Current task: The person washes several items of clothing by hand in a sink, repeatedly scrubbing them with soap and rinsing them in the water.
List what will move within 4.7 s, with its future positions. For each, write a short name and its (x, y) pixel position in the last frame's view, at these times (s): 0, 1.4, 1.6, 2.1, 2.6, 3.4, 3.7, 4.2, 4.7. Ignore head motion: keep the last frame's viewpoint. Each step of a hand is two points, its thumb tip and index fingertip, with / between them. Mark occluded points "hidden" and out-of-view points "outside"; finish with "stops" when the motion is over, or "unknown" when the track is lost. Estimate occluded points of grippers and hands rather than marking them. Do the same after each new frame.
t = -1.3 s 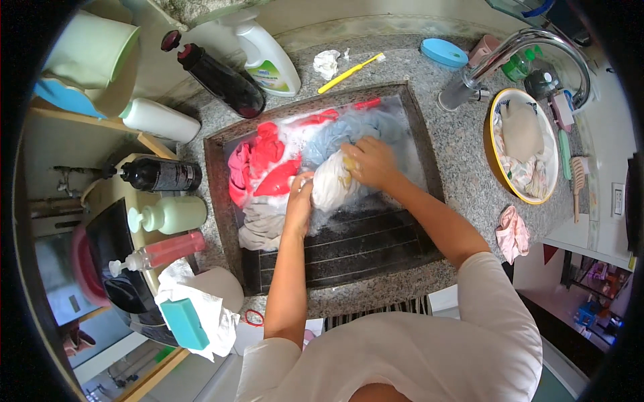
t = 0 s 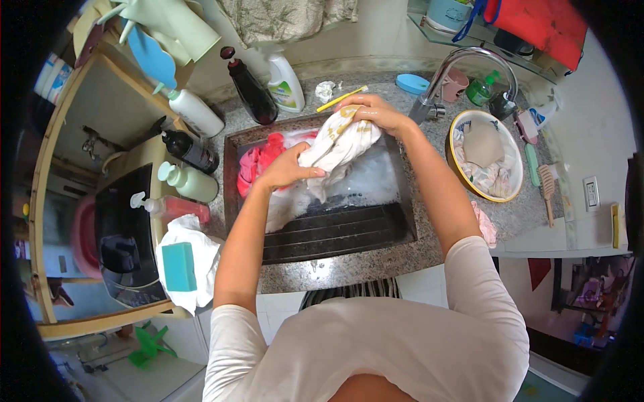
white garment with yellow print: (337, 144) (310, 149) (319, 163) (319, 186) (311, 184) (320, 184) (318, 176) (318, 178) (302, 158)
left hand: (321, 174)/(317, 156) (282, 86)/(285, 95) (271, 158)/(272, 160) (316, 195)/(312, 181) (301, 168)/(314, 168) (315, 199)/(307, 178) (300, 172)/(313, 171) (302, 170)/(307, 167) (309, 130)/(306, 113)
right hand: (355, 120)/(338, 113) (334, 173)/(324, 168) (356, 164)/(353, 157) (327, 188)/(320, 172) (288, 223)/(282, 214) (328, 185)/(320, 172) (298, 203)/(291, 198) (328, 159)/(327, 150) (320, 183)/(319, 130)

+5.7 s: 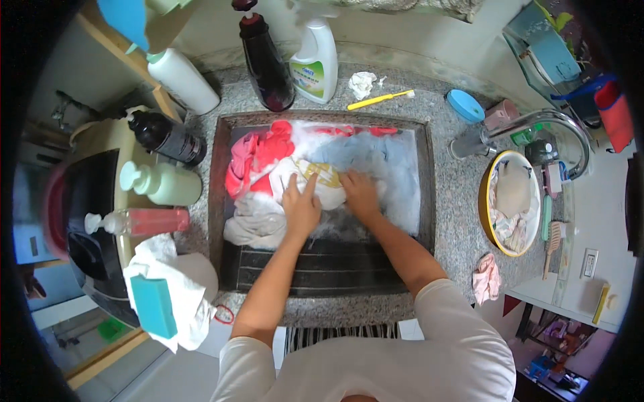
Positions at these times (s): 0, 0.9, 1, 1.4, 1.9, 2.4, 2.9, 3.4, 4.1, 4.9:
white garment with yellow print: (314, 183) (307, 203) (321, 198) (330, 185) (309, 208) (337, 185) (328, 190) (335, 189) (331, 195) (329, 189)
left hand: (307, 195)/(310, 174) (335, 193)/(337, 186) (330, 190)/(333, 182) (324, 204)/(313, 176) (326, 189)/(327, 176) (313, 190)/(307, 177) (311, 176)/(319, 175) (324, 182)/(331, 174) (306, 180)/(315, 180) (314, 194)/(307, 178)
right hand: (346, 190)/(343, 175) (311, 202)/(306, 182) (330, 188)/(325, 167) (353, 191)/(335, 177) (298, 257)/(286, 255) (364, 184)/(356, 160) (341, 185)/(335, 171) (334, 184)/(336, 164) (340, 189)/(326, 178) (358, 192)/(343, 182)

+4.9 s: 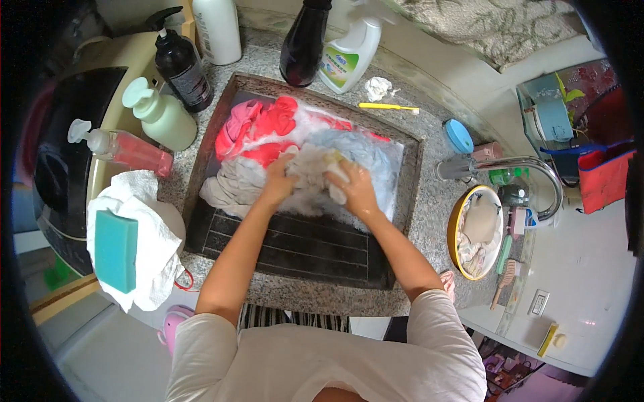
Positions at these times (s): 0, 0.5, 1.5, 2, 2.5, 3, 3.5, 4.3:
white garment with yellow print: (315, 176) (312, 191) (326, 170) (321, 190) (320, 172) (329, 182) (363, 196) (375, 197)
left hand: (299, 177)/(295, 160) (299, 151)/(309, 159) (313, 187)/(309, 165) (317, 166)/(329, 164) (299, 186)/(300, 167) (278, 178)/(279, 164) (294, 160)/(298, 156) (348, 171)/(356, 160)
right hand: (342, 186)/(332, 172) (322, 189)/(306, 177) (344, 179)/(337, 160) (274, 227)/(264, 215) (352, 185)/(347, 169) (357, 176)/(334, 158) (386, 169)/(353, 137) (383, 168)/(369, 163)

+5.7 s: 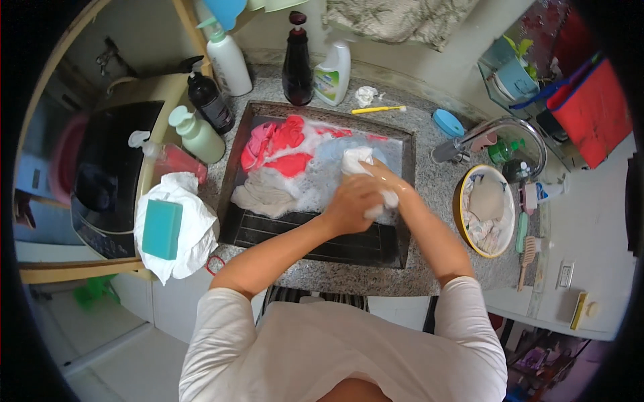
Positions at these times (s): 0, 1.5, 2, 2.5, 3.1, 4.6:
white garment with yellow print: (364, 173) (468, 224) (481, 226) stops
gray-beige garment: (263, 194) (263, 194) (254, 191) (295, 162) (338, 163) (321, 174)
left hand: (376, 208)/(380, 201) (376, 235)/(391, 218) (271, 194)/(268, 179) (294, 134)/(289, 120) (297, 148)/(293, 136) (307, 160)/(317, 163)
right hand: (356, 158)/(348, 157) (500, 220)/(491, 213) (442, 190)/(445, 177) (298, 198)/(312, 157) (377, 131)/(373, 121) (318, 183)/(314, 175)

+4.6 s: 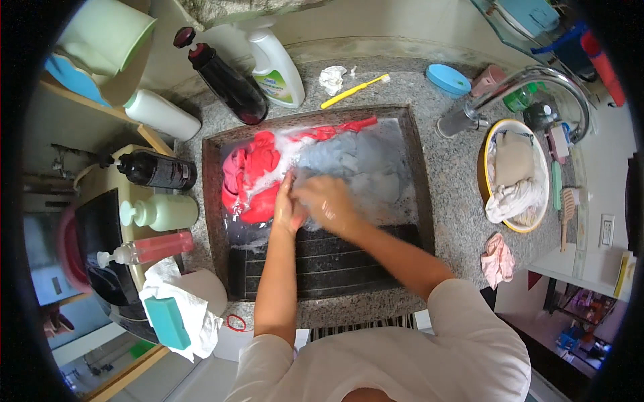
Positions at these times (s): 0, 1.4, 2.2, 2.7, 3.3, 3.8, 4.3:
gray-beige garment: (306, 196) (296, 206) (315, 208) (309, 207) (301, 212) (315, 208) (320, 204)
left hand: (289, 178)/(303, 175) (282, 189)/(298, 183) (285, 192)/(297, 189) (293, 203)/(301, 195) (287, 184)/(303, 185) (287, 195)/(292, 193) (284, 219)/(275, 195)
right hand: (307, 206)/(299, 197) (273, 241)/(269, 225) (299, 200)/(291, 193) (305, 189)/(310, 176) (300, 210)/(290, 203) (332, 183)/(338, 173) (321, 202)/(313, 181)

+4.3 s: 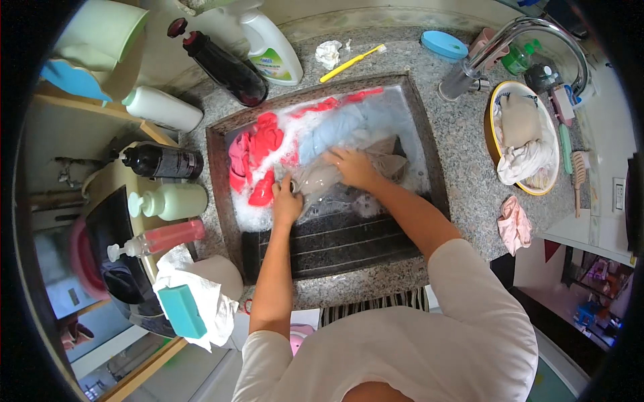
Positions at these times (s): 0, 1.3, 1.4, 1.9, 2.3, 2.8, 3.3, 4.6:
gray-beige garment: (332, 176) (331, 177) (317, 184) (328, 170) (323, 173) (321, 190) (336, 172) (349, 196)
left hand: (298, 197)/(287, 174) (317, 168)/(319, 165) (311, 165)/(322, 166) (313, 185)/(301, 165) (308, 165)/(314, 162) (317, 177)/(318, 170) (326, 182)/(315, 166) (335, 187)/(340, 185)
right hand: (334, 177)/(324, 156) (323, 175)/(317, 170) (297, 233)/(286, 229) (346, 169)/(340, 166) (318, 175)/(312, 166) (321, 174)/(319, 164) (341, 165)/(334, 160) (341, 166)/(337, 172)

